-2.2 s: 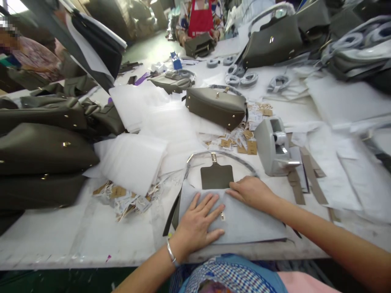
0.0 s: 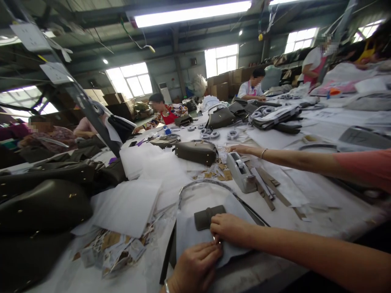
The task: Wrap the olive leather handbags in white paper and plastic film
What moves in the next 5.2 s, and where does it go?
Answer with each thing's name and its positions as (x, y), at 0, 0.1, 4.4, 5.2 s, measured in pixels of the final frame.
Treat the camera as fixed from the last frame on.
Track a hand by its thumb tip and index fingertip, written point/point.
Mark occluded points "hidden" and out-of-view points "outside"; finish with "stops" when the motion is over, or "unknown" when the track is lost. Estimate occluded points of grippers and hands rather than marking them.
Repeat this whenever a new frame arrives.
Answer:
folded white foam sheet: hidden hidden (228, 129) (211, 235)
left hand: (214, 267)/(227, 251) (214, 267)/(227, 251) (217, 248)/(223, 239) (220, 258)/(224, 247)
right hand: (213, 236)/(215, 236) (214, 235)/(215, 236) (237, 136)/(236, 134) (228, 242)/(211, 230)

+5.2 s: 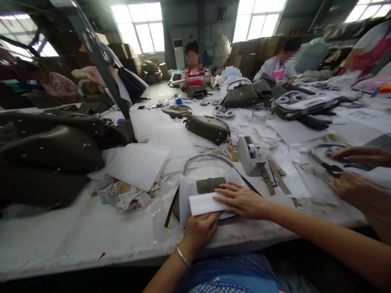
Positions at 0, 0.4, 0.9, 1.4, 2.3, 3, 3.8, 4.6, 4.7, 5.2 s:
left hand: (216, 220)/(222, 213) (217, 220)/(222, 213) (213, 218)/(219, 211) (221, 215)/(223, 197) (225, 219)/(230, 202) (220, 218)/(231, 203) (219, 222)/(228, 200) (226, 214)/(230, 200) (230, 214)/(231, 201) (225, 215)/(233, 202)
right hand: (226, 211)/(213, 199) (226, 209)/(211, 202) (223, 213)/(213, 203) (228, 210)/(221, 203) outside outside (234, 223)/(224, 214) (244, 209)/(234, 202) (244, 209)/(234, 201) (262, 218)/(259, 204)

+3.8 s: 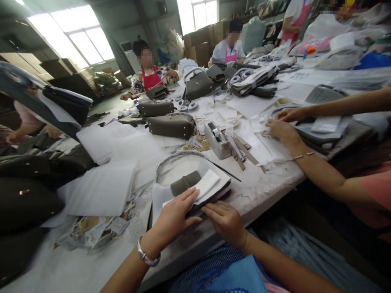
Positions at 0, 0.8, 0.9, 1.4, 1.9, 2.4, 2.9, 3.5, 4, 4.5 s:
olive leather handbag with white paper cover: (190, 192) (190, 192) (190, 192) (190, 192) (186, 194) (183, 190) (185, 189) (184, 189) (181, 192) (178, 192)
folded white foam sheet: (195, 191) (195, 191) (195, 191) (195, 191) (187, 199) (180, 199) (182, 197) (179, 197) (175, 200) (172, 199)
long translucent plastic film strip: hidden hidden hidden hidden hidden (222, 186) (232, 176) (243, 166) (243, 217) (245, 231)
left hand: (197, 218)/(200, 192) (203, 206)/(204, 191) (206, 205)/(205, 191) (201, 208)/(205, 192) (195, 210)/(201, 194) (192, 207)/(189, 195) (191, 208)/(191, 196) (188, 209)/(186, 195) (187, 208)/(182, 194) (187, 208)/(179, 195)
right hand: (209, 213)/(199, 208) (218, 195)/(206, 193) (218, 194)/(205, 192) (235, 196)/(233, 183) (226, 199)/(218, 184) (227, 194)/(220, 185) (256, 150)/(259, 153) (250, 190)/(245, 195) (241, 189)/(239, 178) (245, 176)/(246, 177)

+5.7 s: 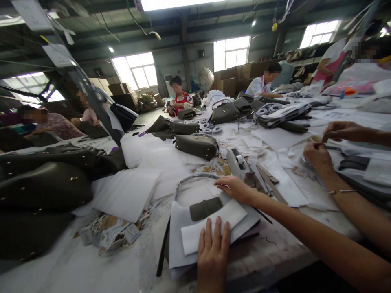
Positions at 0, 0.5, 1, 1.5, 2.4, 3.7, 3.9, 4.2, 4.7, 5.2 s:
long translucent plastic film strip: hidden hidden hidden (216, 182) (253, 242) (233, 205) (233, 205) (233, 206) (244, 222) (227, 201)
left hand: (226, 243)/(228, 223) (227, 241)/(230, 223) (229, 244)/(231, 226) (227, 242)/(229, 224) (236, 245)/(230, 216) (251, 235)/(238, 214) (246, 232)/(238, 213) (244, 232)/(239, 214) (250, 234)/(239, 215) (242, 231)/(242, 218)
right hand: (217, 185)/(213, 186) (236, 218)/(223, 211) (206, 183)/(207, 180) (211, 181)/(214, 181) (260, 239)/(244, 238) (250, 229)/(242, 222) (250, 229)/(241, 221) (253, 234)/(241, 222) (248, 227)/(241, 218) (237, 208)/(226, 203)

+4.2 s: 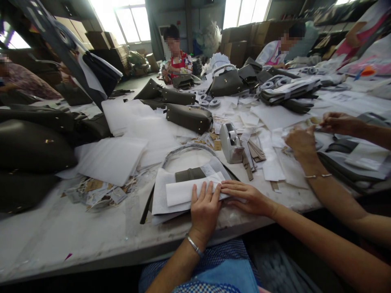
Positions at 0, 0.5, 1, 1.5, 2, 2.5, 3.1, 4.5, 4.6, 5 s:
long translucent plastic film strip: (216, 177) (224, 191) (211, 172) (215, 178) (220, 181) (221, 189) (227, 216) (222, 189) stops
left hand: (223, 199)/(221, 184) (228, 201)/(221, 186) (221, 199)/(223, 188) (220, 198)/(223, 188) (219, 199)/(222, 186) (219, 198)/(222, 186) (218, 198)/(222, 187) (217, 199)/(222, 192) (216, 198)/(220, 190) (215, 197)/(220, 189)
right hand: (230, 201)/(221, 191) (227, 196)/(222, 188) (219, 179)/(209, 174) (206, 172)/(207, 173) (244, 232)/(234, 212) (235, 212)/(227, 212) (240, 228)/(236, 233) (218, 180)/(220, 181) (217, 182)/(219, 182) (236, 135)/(235, 137)

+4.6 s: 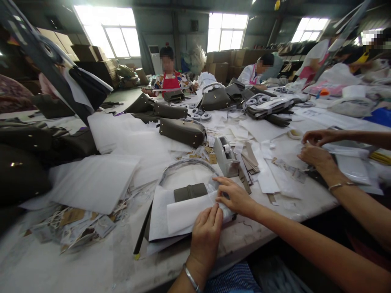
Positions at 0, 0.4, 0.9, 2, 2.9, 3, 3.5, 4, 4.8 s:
piece of clear tape: hidden hidden (227, 151) (249, 164) (215, 200) (215, 200) (216, 200) (215, 196) hidden
left hand: (218, 219)/(222, 209) (217, 217)/(221, 209) (217, 217)/(222, 210) (216, 220)/(222, 210) (220, 219)/(222, 214) stops
right hand: (217, 199)/(220, 199) (232, 150)/(231, 151) (227, 146)/(225, 149) (253, 170)/(252, 172) (219, 203)/(220, 199) (218, 201)/(219, 198) (218, 199)/(217, 196) (212, 194)/(210, 188) (212, 207)/(204, 187)

